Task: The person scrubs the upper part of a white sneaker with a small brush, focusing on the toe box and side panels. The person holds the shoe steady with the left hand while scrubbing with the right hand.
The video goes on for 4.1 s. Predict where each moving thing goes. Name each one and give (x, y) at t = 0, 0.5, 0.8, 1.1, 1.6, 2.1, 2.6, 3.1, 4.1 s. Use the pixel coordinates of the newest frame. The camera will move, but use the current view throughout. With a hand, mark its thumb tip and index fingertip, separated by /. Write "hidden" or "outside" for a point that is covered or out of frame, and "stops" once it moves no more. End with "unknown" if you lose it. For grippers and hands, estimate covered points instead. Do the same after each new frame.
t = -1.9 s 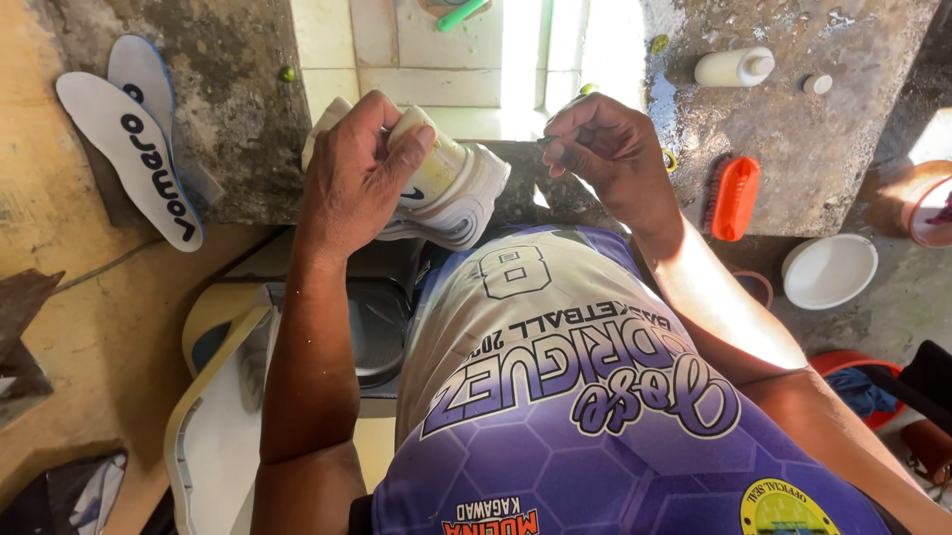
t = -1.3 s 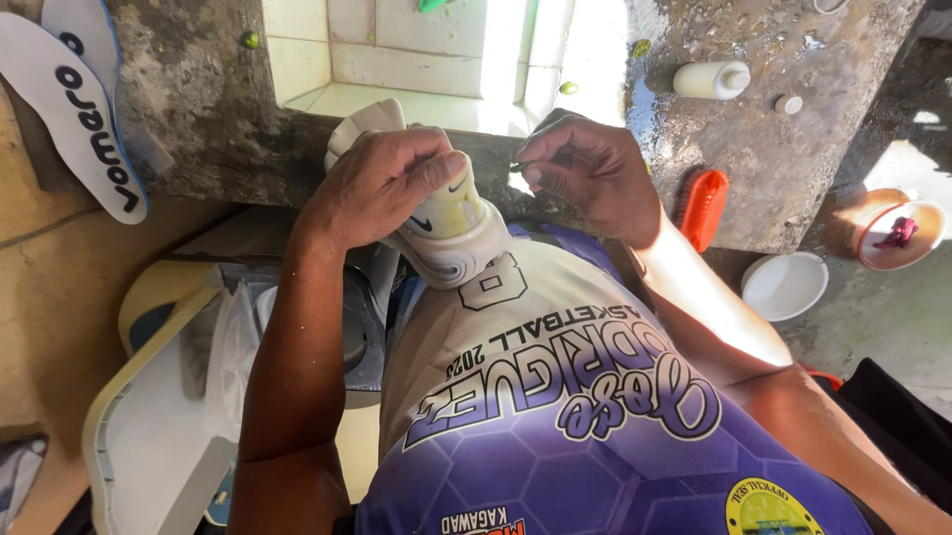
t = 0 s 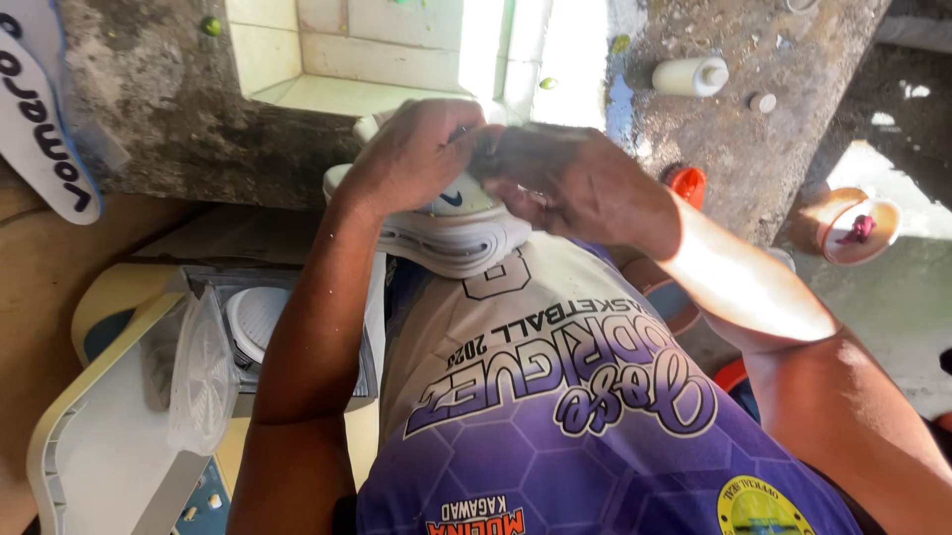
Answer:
right hand: (494, 196)/(484, 175) (490, 196)/(481, 178) (484, 203)/(476, 188) (488, 201)/(478, 178) (494, 202)/(488, 177) (500, 199)/(471, 161) (497, 199)/(472, 169) (497, 197)/(474, 171) (488, 208)/(484, 196)

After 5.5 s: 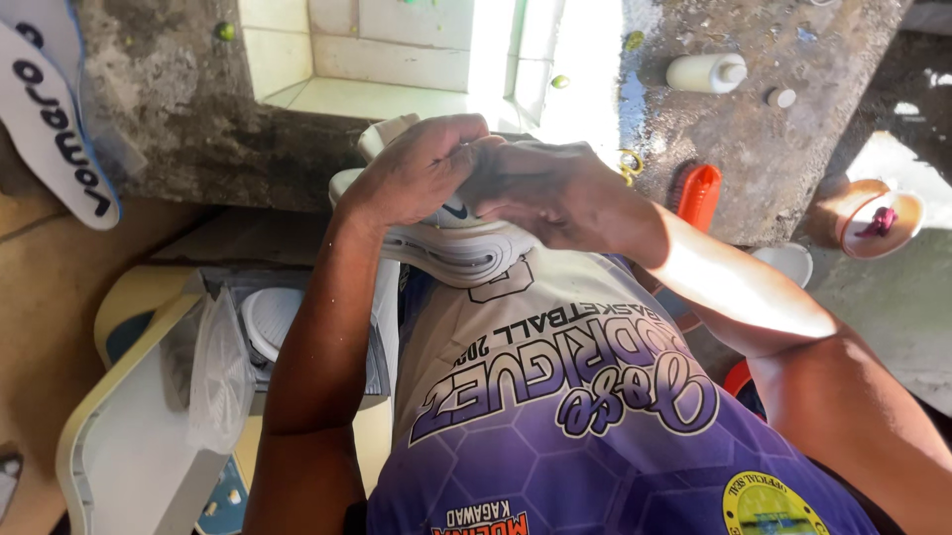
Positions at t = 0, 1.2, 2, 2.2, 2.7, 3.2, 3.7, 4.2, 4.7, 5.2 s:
white sneaker: (458, 229) (461, 227) (461, 229) (459, 228) (459, 230) (466, 231) (458, 213) (432, 164) (417, 171) (406, 196)
small green scrubbing piece (lime half): hidden hidden hidden hidden hidden (538, 155) (563, 127) (562, 121) (551, 121) (552, 120)
left hand: (491, 145)/(489, 160) (502, 151)/(487, 176) (499, 148)/(476, 172) (496, 147)/(479, 175) (501, 149)/(485, 173) (500, 192)/(488, 176) (462, 165)/(442, 172) (373, 146)/(373, 150) (379, 190)/(381, 175) (383, 187)/(390, 178)
right hand: (502, 223)/(486, 208) (519, 212)/(490, 205) (495, 208)/(483, 211) (516, 207)/(494, 201) (506, 214)/(493, 198) (550, 148)/(544, 147) (584, 126)/(571, 119) (578, 113)/(568, 113) (567, 119)/(561, 112) (574, 120)/(563, 110)

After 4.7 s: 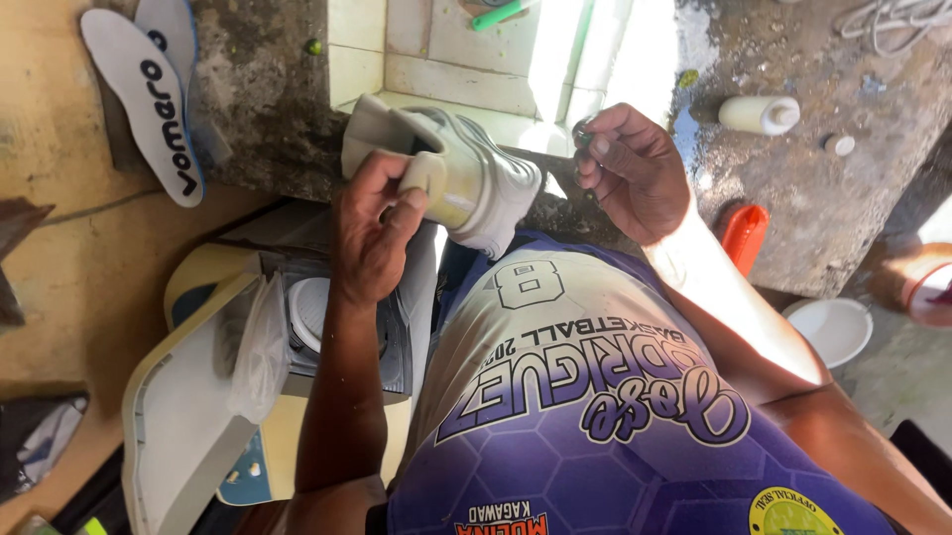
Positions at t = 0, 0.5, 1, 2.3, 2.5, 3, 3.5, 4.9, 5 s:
white sneaker: (454, 175) (442, 197) (468, 238) (503, 232) (505, 231) (497, 228) stops
small green scrubbing piece (lime half): (583, 137) (583, 136) (505, 232) hidden hidden hidden hidden hidden hidden
left hand: (417, 190)/(421, 178) (422, 187)/(429, 181) (487, 181)/(485, 190) (549, 159)/(563, 167) (550, 160)/(564, 168) (539, 154)/(558, 160) (552, 156)/(562, 165) (538, 160)/(554, 163) (534, 159)/(556, 161)
right hand: (598, 136)/(593, 129) (605, 137)/(595, 127) (523, 241)/(515, 226) (550, 215)/(534, 191) (547, 217)/(533, 196) (553, 213)/(528, 192) (546, 218)/(533, 191) (547, 213)/(516, 192) (538, 218)/(511, 197)

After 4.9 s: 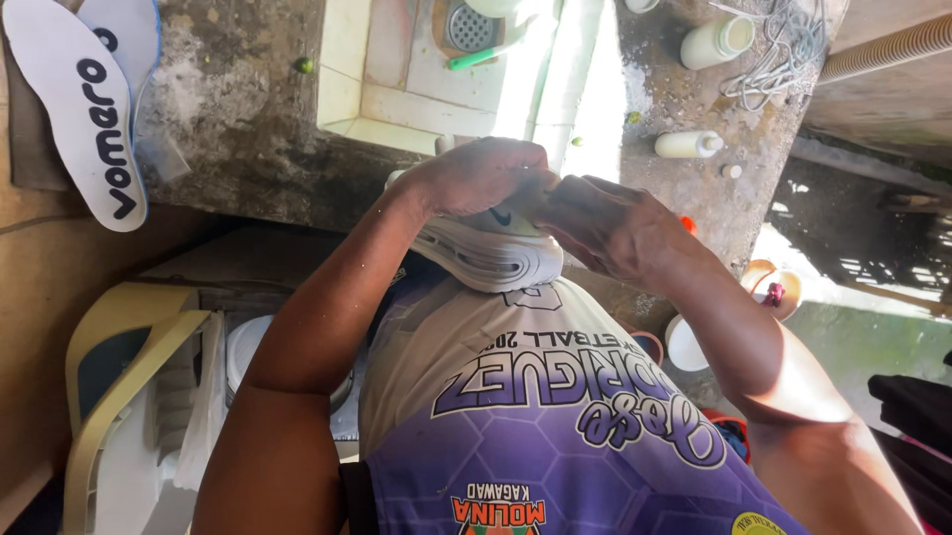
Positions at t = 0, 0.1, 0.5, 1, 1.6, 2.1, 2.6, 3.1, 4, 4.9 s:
white sneaker: (488, 241) (488, 243) (485, 235) (481, 238) (473, 238) stops
left hand: (534, 182)/(545, 186) (528, 182)/(546, 185) (514, 173)/(543, 176) (520, 175)/(540, 180) (522, 175)/(525, 180) (517, 178)/(522, 185) (521, 180)/(522, 186) (509, 177)/(523, 177) (502, 178)/(529, 173) (512, 182)/(522, 182)
right hand: (549, 229)/(524, 207) (543, 232)/(523, 211) (550, 225)/(511, 199) (550, 222)/(507, 196) (538, 219)/(505, 196) (536, 225)/(501, 199) (538, 227)/(504, 208) (532, 217)/(508, 193) stops

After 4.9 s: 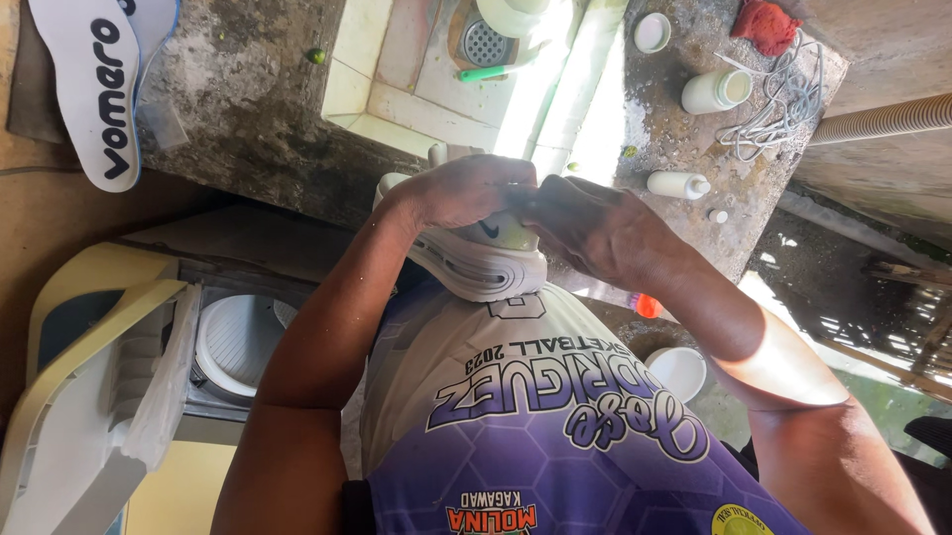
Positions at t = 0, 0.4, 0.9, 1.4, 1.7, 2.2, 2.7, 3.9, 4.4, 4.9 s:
left hand: (522, 201)/(530, 202) (514, 197)/(537, 202) (535, 198)/(536, 205) (537, 201)/(534, 213) (542, 203)/(537, 216) (526, 203)/(536, 205) (529, 202)/(535, 204) (531, 202)/(533, 210) (536, 200)/(534, 212) (517, 205)/(516, 213)
right hand: (536, 242)/(517, 207) (526, 250)/(520, 222) (536, 253)/(524, 230) (540, 253)/(532, 221) (541, 245)/(531, 207) (544, 252)/(530, 214) (536, 252)/(519, 217) (534, 243)/(518, 215) (540, 249)/(526, 211) (566, 214)/(567, 209)

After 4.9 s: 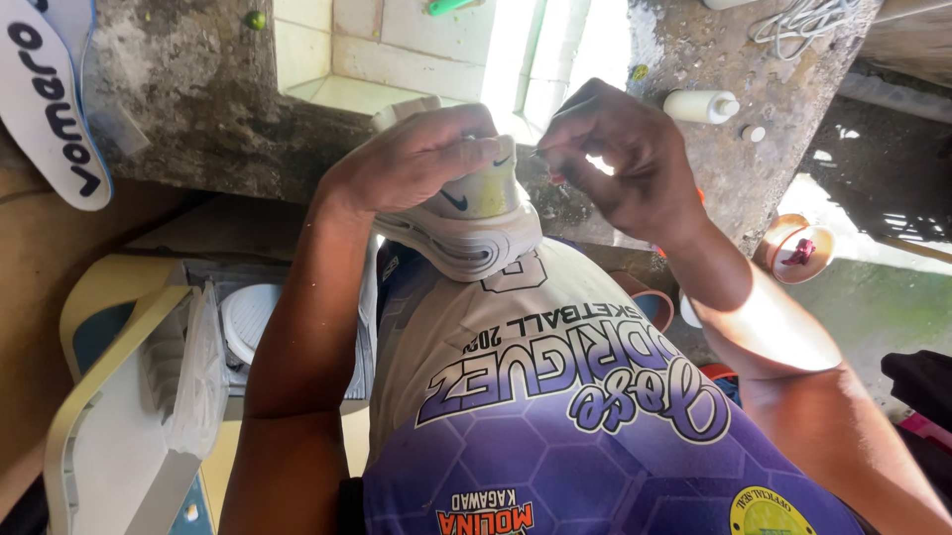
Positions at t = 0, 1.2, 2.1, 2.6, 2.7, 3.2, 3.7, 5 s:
white sneaker: (467, 215) (458, 177) (439, 205) stops
small green scrubbing piece (lime half): (541, 153) (528, 164) (514, 185) (505, 183) (505, 186) hidden hidden hidden
left hand: (493, 160)/(497, 168) (412, 190)/(397, 176) (445, 149)/(409, 175) (504, 140)/(464, 167) (512, 137)/(472, 156) (513, 142)/(485, 160) stops
right hand: (548, 164)/(548, 158) (535, 172)/(531, 160) (520, 194)/(515, 182) (513, 191)/(510, 184) (512, 197)/(507, 189) (514, 180)/(516, 171) (512, 178)/(515, 172) (514, 188)/(515, 177)

